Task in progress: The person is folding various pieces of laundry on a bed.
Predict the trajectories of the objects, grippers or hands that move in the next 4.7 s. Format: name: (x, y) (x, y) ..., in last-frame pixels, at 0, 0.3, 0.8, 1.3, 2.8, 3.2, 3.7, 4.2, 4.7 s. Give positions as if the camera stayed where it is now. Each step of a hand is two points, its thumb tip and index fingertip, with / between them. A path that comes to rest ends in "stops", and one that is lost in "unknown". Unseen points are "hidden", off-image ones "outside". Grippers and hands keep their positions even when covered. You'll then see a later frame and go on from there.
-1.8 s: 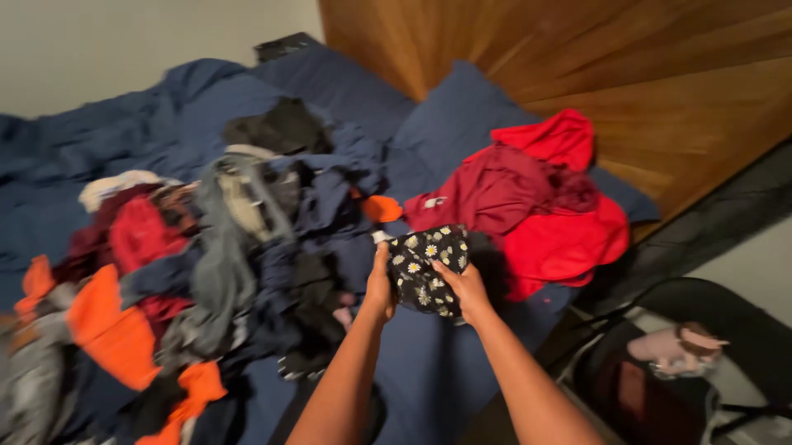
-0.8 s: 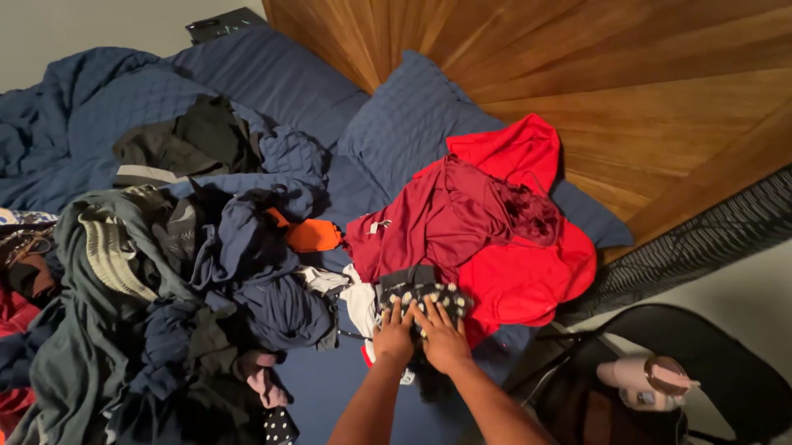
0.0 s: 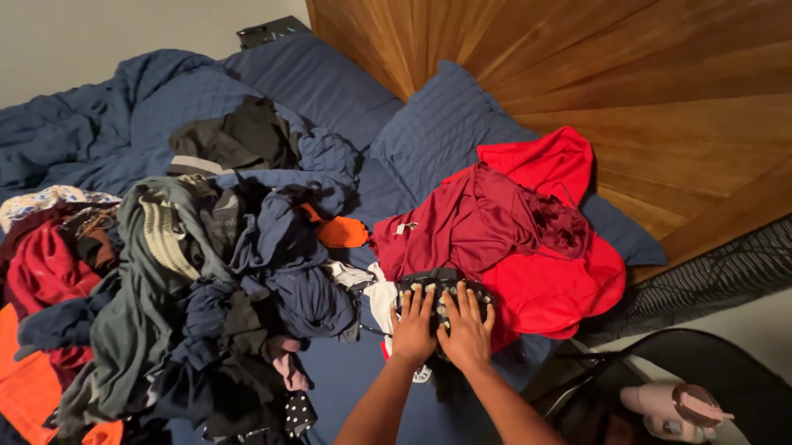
black daisy-print garment: (443, 307) (450, 324) stops
black shorts: (245, 352) (245, 352) (245, 352) (245, 352) outside outside outside outside outside
left hand: (437, 329)/(430, 289) (425, 336)/(415, 298) (301, 390)/(269, 356) outside outside outside outside outside outside
right hand: (441, 329)/(446, 292) (427, 332)/(432, 299) (321, 375)/(319, 347) (262, 367)/(265, 347) outside outside outside outside outside

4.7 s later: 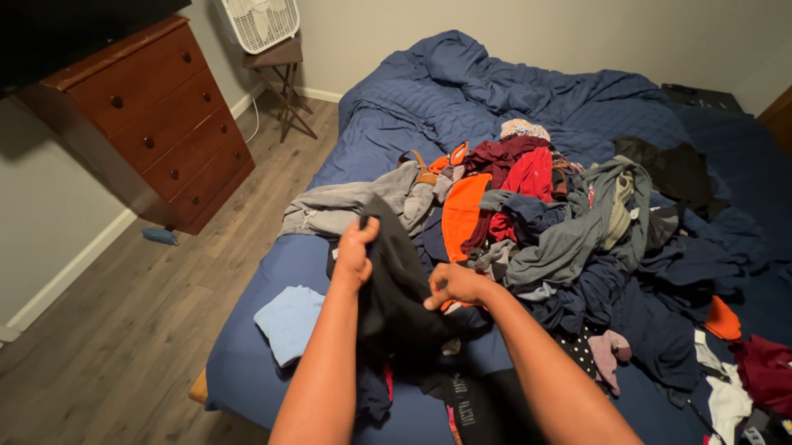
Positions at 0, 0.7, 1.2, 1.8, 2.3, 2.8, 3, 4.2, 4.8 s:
black shorts: (398, 290) (407, 287) (414, 289) (430, 284) (441, 284) (446, 265) (432, 259) (430, 296) (515, 289)
left hand: (377, 221)/(382, 217) (363, 210)/(377, 205) (352, 231)/(355, 226) (373, 241)/(372, 238) (450, 252)/(452, 222) (438, 243)/(441, 223) (424, 218)/(421, 205) (408, 263)/(406, 255) (493, 299)/(498, 283)
right hand: (429, 306)/(438, 286) (461, 256)/(450, 274) (473, 238)/(469, 231) (490, 221)/(480, 223) (448, 219)/(449, 214) (484, 213)/(472, 205) (448, 257)/(438, 243) (464, 272)/(464, 256) (539, 286)/(531, 279)

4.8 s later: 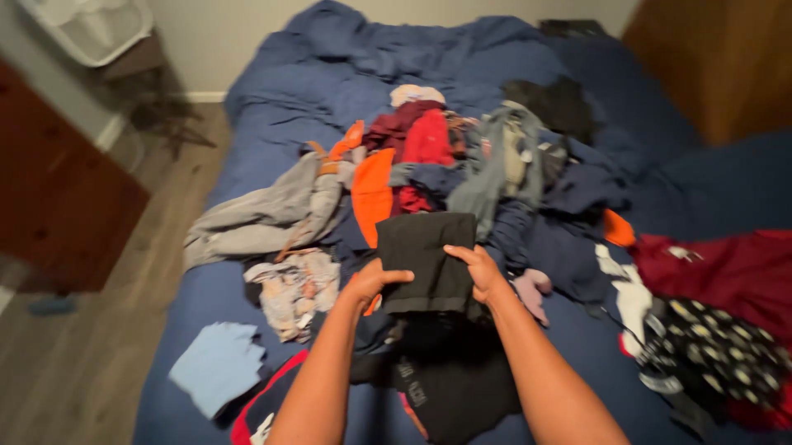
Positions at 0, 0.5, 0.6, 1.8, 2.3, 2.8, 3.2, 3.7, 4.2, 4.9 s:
black shorts: (427, 262) (579, 331) (601, 349) (620, 363) (604, 347) stops
left hand: (409, 277)/(412, 259) (560, 324)/(556, 305) (578, 349)/(578, 330) (590, 364)/(587, 328) (454, 333)/(435, 297) (340, 323)/(316, 298) (316, 319)/(295, 301) (382, 255)/(368, 232) (447, 179)/(438, 164) (439, 154)/(434, 146)
right hand: (449, 251)/(442, 245) (604, 357)/(598, 327) (625, 375)/(625, 349) (591, 364)/(600, 337) (470, 328)/(471, 293) (346, 325)/(343, 289) (319, 318)/(317, 286) (387, 258)/(394, 227) (447, 181)/(454, 165) (438, 167)/(442, 166)

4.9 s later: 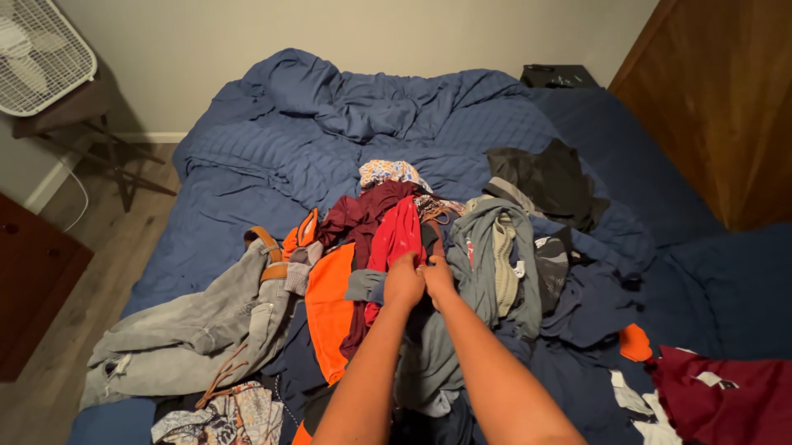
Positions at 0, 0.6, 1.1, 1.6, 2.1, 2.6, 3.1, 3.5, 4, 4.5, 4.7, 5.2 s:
red patterned boxer shorts: (398, 235) (380, 236) (324, 376) outside outside outside outside outside outside (275, 425) (293, 433) outside
left hand: (419, 267)/(412, 252) (396, 254)/(403, 227) (342, 396)/(331, 375) outside outside outside outside outside/(144, 442) (214, 419)/(183, 411) outside/(155, 417) outside/(271, 442) outside
right hand: (419, 267)/(425, 264) (402, 250)/(402, 247) (344, 400)/(343, 384) (371, 422)/(375, 411) outside/(293, 443) outside (357, 438)/(360, 418) (340, 401)/(344, 382) (314, 387)/(319, 378) (282, 399)/(275, 376) (289, 397)/(279, 378) (317, 442)/(306, 399)

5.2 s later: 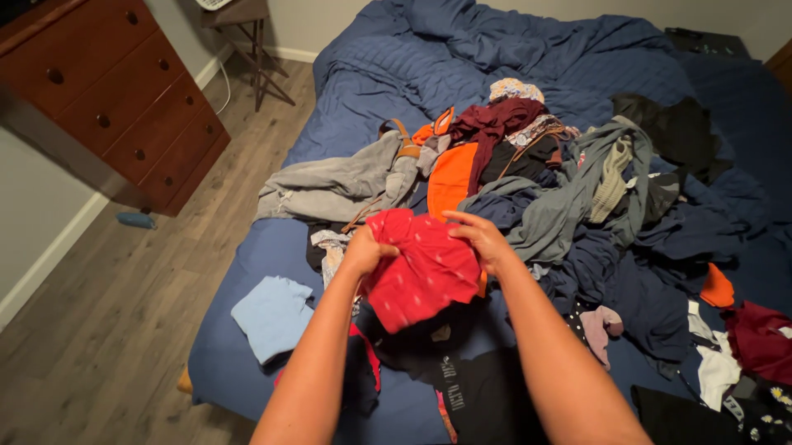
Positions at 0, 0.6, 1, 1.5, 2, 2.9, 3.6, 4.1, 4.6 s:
red patterned boxer shorts: (418, 266) (362, 281) (337, 357) (326, 364) (334, 368) (334, 349) stops
navy blue garment: (501, 209) (501, 209) (501, 209) (501, 209) (501, 209) (501, 209) (501, 209) (521, 216) (528, 239)
left hand: (398, 252)/(400, 231) (327, 271)/(321, 255) (315, 381)/(292, 342) (333, 355)/(313, 341) (357, 365)/(326, 345) (384, 307)/(354, 304) (507, 235)/(504, 211) (513, 217)/(512, 212) (512, 238)/(517, 245)
right hand: (455, 234)/(444, 213) (384, 240)/(380, 239) (349, 313)/(355, 311) (329, 371)/(322, 348) (341, 383)/(332, 347) (399, 337)/(396, 303) (521, 250)/(515, 228) (538, 218)/(522, 228) (540, 223)/(538, 210)

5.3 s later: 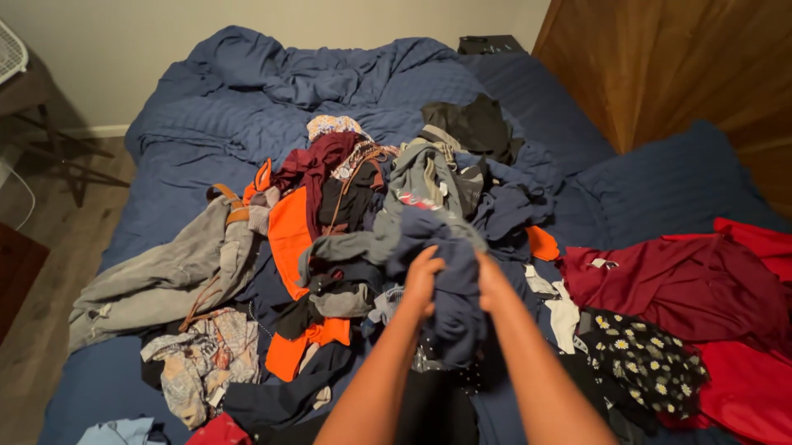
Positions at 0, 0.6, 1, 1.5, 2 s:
red patterned boxer shorts: (220, 433) (220, 433) (220, 433) outside outside
gray-green printed T-shirt: (418, 208) (451, 237) stops
left hand: (442, 264)/(443, 245) (415, 288)/(403, 277) (199, 406)/(181, 412) outside outside
right hand: (475, 248)/(458, 254) (426, 274)/(436, 247) (241, 396)/(237, 371) outside outside/(204, 430)

